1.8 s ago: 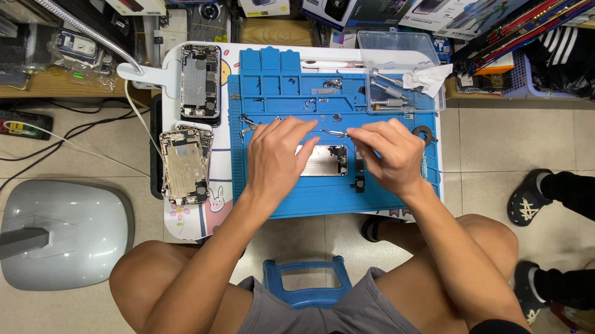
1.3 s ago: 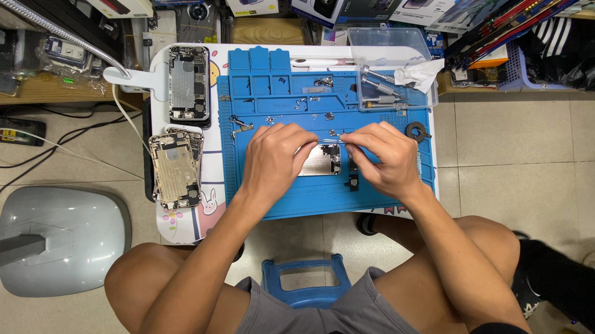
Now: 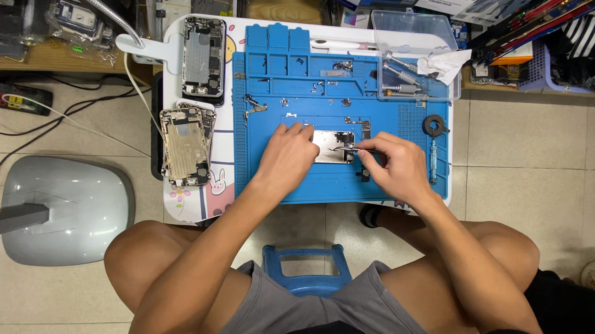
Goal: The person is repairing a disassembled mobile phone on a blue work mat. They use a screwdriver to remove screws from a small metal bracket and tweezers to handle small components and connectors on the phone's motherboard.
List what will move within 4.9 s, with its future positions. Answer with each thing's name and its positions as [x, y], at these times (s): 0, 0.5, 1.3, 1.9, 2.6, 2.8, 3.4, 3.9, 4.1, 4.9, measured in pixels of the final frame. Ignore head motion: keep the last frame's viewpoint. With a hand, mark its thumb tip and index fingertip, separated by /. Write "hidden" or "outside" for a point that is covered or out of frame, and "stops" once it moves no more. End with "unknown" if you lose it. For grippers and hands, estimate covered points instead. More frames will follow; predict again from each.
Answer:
metal tweezers: [353, 148] [357, 159] [359, 161] [360, 159] [361, 159] [361, 160] [361, 161] [364, 163] [364, 164] [358, 154]
left hand: [309, 157]/[310, 156] [317, 159]/[318, 160] [324, 161]/[330, 161] [328, 159]/[332, 164] [331, 160]/[329, 163] [334, 161]/[332, 161] [336, 161]/[332, 162] [331, 165]/[331, 166] [331, 166]/[333, 166] [320, 141]/[321, 148]
right hand: [363, 151]/[358, 148] [363, 160]/[359, 160] [364, 163]/[362, 163] [367, 161]/[362, 160] [366, 162]/[363, 161] [366, 163]/[363, 162] [365, 164]/[363, 164] [366, 166]/[367, 164] [365, 167]/[366, 164] [360, 157]/[362, 156]

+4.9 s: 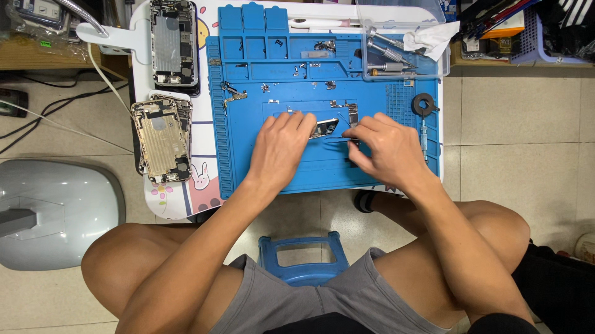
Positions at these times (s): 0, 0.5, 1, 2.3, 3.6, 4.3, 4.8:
metal tweezers: [344, 138] [341, 140] [341, 137] [340, 137] [339, 138] [348, 142] [399, 105]
left hand: [304, 126]/[305, 134] [295, 134]/[314, 121] [296, 134]/[313, 122] stops
right hand: [345, 141]/[348, 140] [341, 142]/[345, 140] [341, 138]/[345, 136] [339, 139]/[342, 137] [337, 139]/[340, 137] [344, 144]/[347, 142] [402, 109]/[405, 105]

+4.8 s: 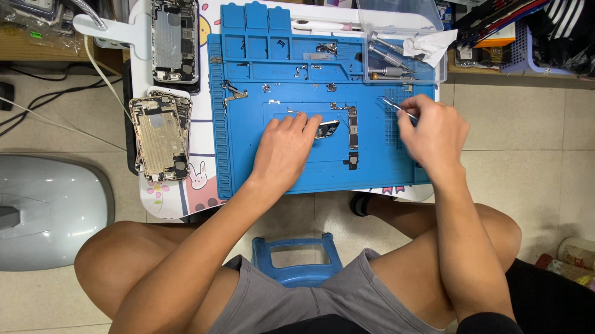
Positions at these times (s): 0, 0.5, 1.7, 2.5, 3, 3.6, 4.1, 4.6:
metal tweezers: [399, 109] [386, 118] [389, 121] [389, 121] hidden hidden hidden hidden
left hand: [300, 138]/[316, 121] [320, 150]/[318, 119] [310, 116]/[317, 112] [314, 118]/[334, 116] [321, 114]/[334, 109] stops
right hand: [402, 114]/[404, 109] [400, 121]/[405, 118] [402, 119]/[407, 120] [421, 106]/[426, 112] [357, 82]/[343, 76] [350, 83]/[339, 75] stops

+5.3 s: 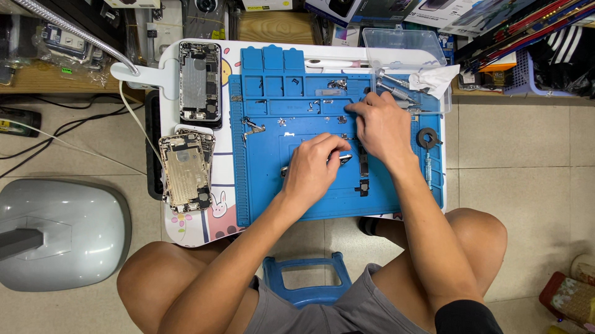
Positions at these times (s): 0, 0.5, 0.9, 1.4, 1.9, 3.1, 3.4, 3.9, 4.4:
left hand: [335, 151]/[348, 149] [334, 151]/[348, 149] [335, 151]/[348, 149] [334, 152]/[349, 151] [333, 156]/[348, 155] [345, 152]/[346, 147] [350, 152]/[349, 148] [348, 158]/[353, 152] [349, 159]/[352, 157]
right hand: [362, 115]/[350, 110] [365, 111]/[350, 107] [360, 108]/[350, 103] [358, 116]/[349, 111] [352, 93]/[352, 100] [370, 137]/[379, 143] [380, 157]/[379, 160] [360, 154]/[358, 157] [357, 156]/[356, 161]

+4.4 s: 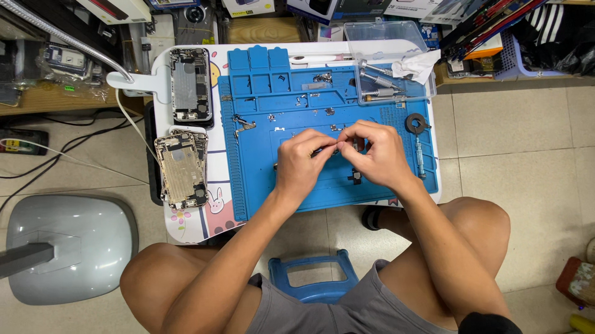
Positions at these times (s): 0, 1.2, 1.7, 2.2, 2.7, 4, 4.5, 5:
light blue precision screwdriver: [419, 157] [419, 157] [419, 157] [420, 157] [426, 145] [375, 124] stops
right hand: [341, 140]/[340, 145] [337, 152]/[337, 144] [431, 130]/[431, 131] [419, 146]/[424, 153] [421, 140]/[427, 142] [372, 117]/[365, 121] [368, 118]/[362, 122] [367, 120]/[361, 123]

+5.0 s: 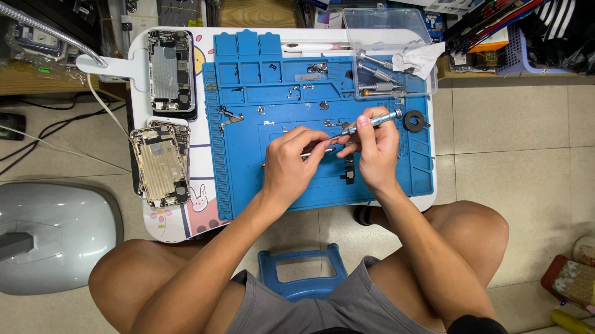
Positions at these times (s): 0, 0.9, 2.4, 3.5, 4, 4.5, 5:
light blue precision screwdriver: [370, 123] [371, 125] [366, 135] [373, 140] [348, 153] [333, 157] [330, 155]
left hand: [325, 140]/[329, 136] [326, 142]/[330, 140] [304, 146]/[306, 137] [298, 170]/[307, 162] stops
right hand: [364, 118]/[357, 122] [366, 119]/[360, 122] [359, 128]/[353, 133] [380, 125]/[364, 133] [339, 147]/[341, 149] [333, 147]/[333, 152] [323, 150]/[328, 150]

